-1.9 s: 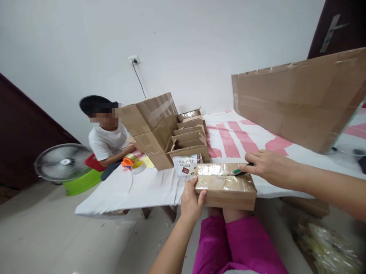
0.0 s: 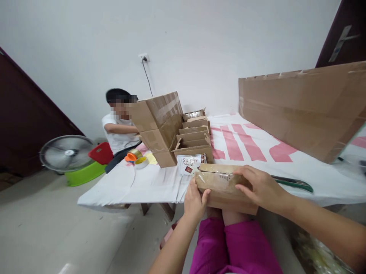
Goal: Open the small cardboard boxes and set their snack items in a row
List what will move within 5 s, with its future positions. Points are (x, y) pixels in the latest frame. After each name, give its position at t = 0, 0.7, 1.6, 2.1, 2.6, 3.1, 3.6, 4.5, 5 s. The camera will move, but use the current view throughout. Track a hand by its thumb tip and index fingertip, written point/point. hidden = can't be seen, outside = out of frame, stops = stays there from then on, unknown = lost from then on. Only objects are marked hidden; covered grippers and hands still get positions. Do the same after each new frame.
left hand: (208, 188)/(196, 176) (208, 188)/(197, 175) (208, 188)/(197, 175) (208, 189)/(197, 175) (207, 189)/(198, 177) (188, 182)/(194, 177) (206, 173)/(211, 174) (206, 174)/(210, 176) (206, 175)/(209, 177)
right hand: (240, 183)/(233, 176) (230, 173)/(228, 176) (221, 178)/(215, 176) (226, 154)/(227, 156) (227, 172)/(227, 178) (236, 210)/(233, 210) (229, 194)/(230, 196) (220, 172)/(220, 175) (226, 172)/(226, 175)

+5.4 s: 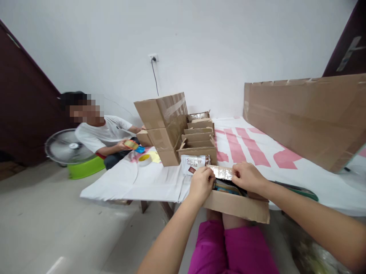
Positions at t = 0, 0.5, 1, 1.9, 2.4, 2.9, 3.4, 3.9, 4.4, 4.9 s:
small cardboard box: (236, 195) (236, 193) (235, 194) (237, 194) (237, 195) (238, 197) (235, 195) (234, 194) (231, 191) (230, 186)
strip of clear tape: (223, 174) (234, 173) (220, 172) (282, 185) hidden hidden hidden hidden hidden hidden
left hand: (211, 177)/(214, 179) (210, 177)/(213, 179) (210, 177)/(214, 180) (212, 178)/(214, 180) (212, 178)/(214, 181) (212, 180)/(215, 182) (214, 179)/(215, 182) (214, 177)/(214, 180) (214, 177)/(214, 174) (213, 160)/(208, 156)
right hand: (235, 176)/(236, 178) (255, 170)/(256, 173) (226, 172)/(228, 173) (294, 185)/(296, 190) (271, 262)/(266, 264) (272, 266)/(267, 265) (271, 261)/(270, 258) unknown

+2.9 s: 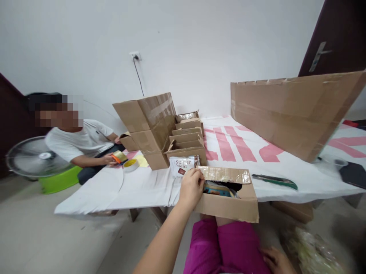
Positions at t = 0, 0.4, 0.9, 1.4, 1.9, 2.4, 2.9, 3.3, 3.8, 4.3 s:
small cardboard box: (226, 194) (223, 193) (222, 191) (220, 189) (219, 184) (223, 184) (225, 184) (226, 184) (225, 187) (225, 188)
left hand: (201, 180)/(203, 182) (202, 179)/(203, 181) (203, 177)/(203, 180) (203, 177)/(202, 174) (202, 160)/(196, 156) (214, 185)/(209, 182) (196, 183)/(194, 181) (205, 203)/(203, 165) stops
right hand: (261, 255)/(257, 255) (261, 251)/(260, 248) unknown

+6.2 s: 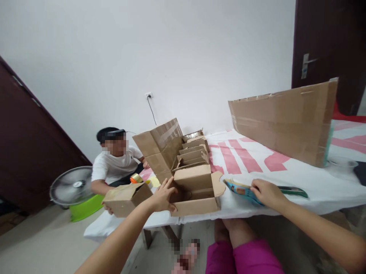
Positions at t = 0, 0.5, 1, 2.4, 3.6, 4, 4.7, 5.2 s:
small cardboard box: (194, 193) (196, 195) (195, 190) (195, 190) (195, 178) (196, 167) (196, 158) (196, 159)
blue snack packet: (245, 192) (245, 196) (221, 146) (206, 210) (205, 197) (205, 185) (202, 173) (202, 174)
left hand: (173, 212)/(177, 194) (194, 191)/(195, 179) (217, 152)/(209, 140) (196, 214)/(193, 211) (193, 195)/(190, 192) (194, 184)/(190, 181) (193, 170)/(189, 168) (197, 187)/(194, 183)
right hand: (252, 187)/(253, 191) (261, 196)/(256, 194) (231, 142)/(231, 140) unknown

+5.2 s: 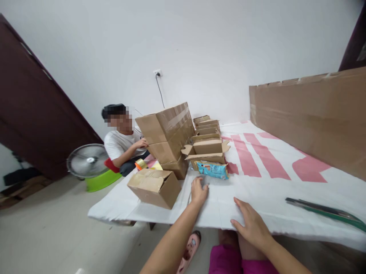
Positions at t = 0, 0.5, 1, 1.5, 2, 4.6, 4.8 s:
small taped cardboard box: (154, 187) (154, 187) (154, 187) (154, 187) (164, 189) (236, 204) (236, 205)
left hand: (205, 185)/(202, 179) (205, 187)/(207, 185) (209, 196)/(211, 192) (155, 177)/(154, 171) (146, 179)/(144, 181) (198, 174)/(196, 172) (198, 175)/(196, 172)
right hand: (235, 219)/(232, 199) (235, 218)/(233, 201) (236, 218)/(233, 202) (236, 219)/(232, 205) (235, 220)/(232, 207) (261, 202)/(259, 191) (261, 201)/(259, 192)

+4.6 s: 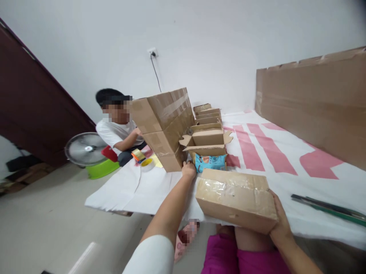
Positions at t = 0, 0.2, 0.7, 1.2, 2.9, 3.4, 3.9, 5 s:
green utility knife: (331, 207) (331, 207) (331, 207) (331, 207) (331, 207) (331, 207) (331, 207) (253, 169)
small taped cardboard box: (237, 199) (237, 200) (236, 201) (237, 201) (231, 201) (231, 201) (230, 207) (223, 210)
left hand: (197, 166)/(195, 163) (197, 167)/(195, 163) (166, 175)/(162, 170) (170, 174)/(167, 171) unknown
right hand: (265, 200)/(263, 187) (266, 199)/(263, 188) (265, 200)/(263, 188) (264, 199)/(262, 188) (264, 201)/(258, 185) (263, 200)/(259, 185) (264, 201)/(260, 187) (253, 174)/(245, 165)

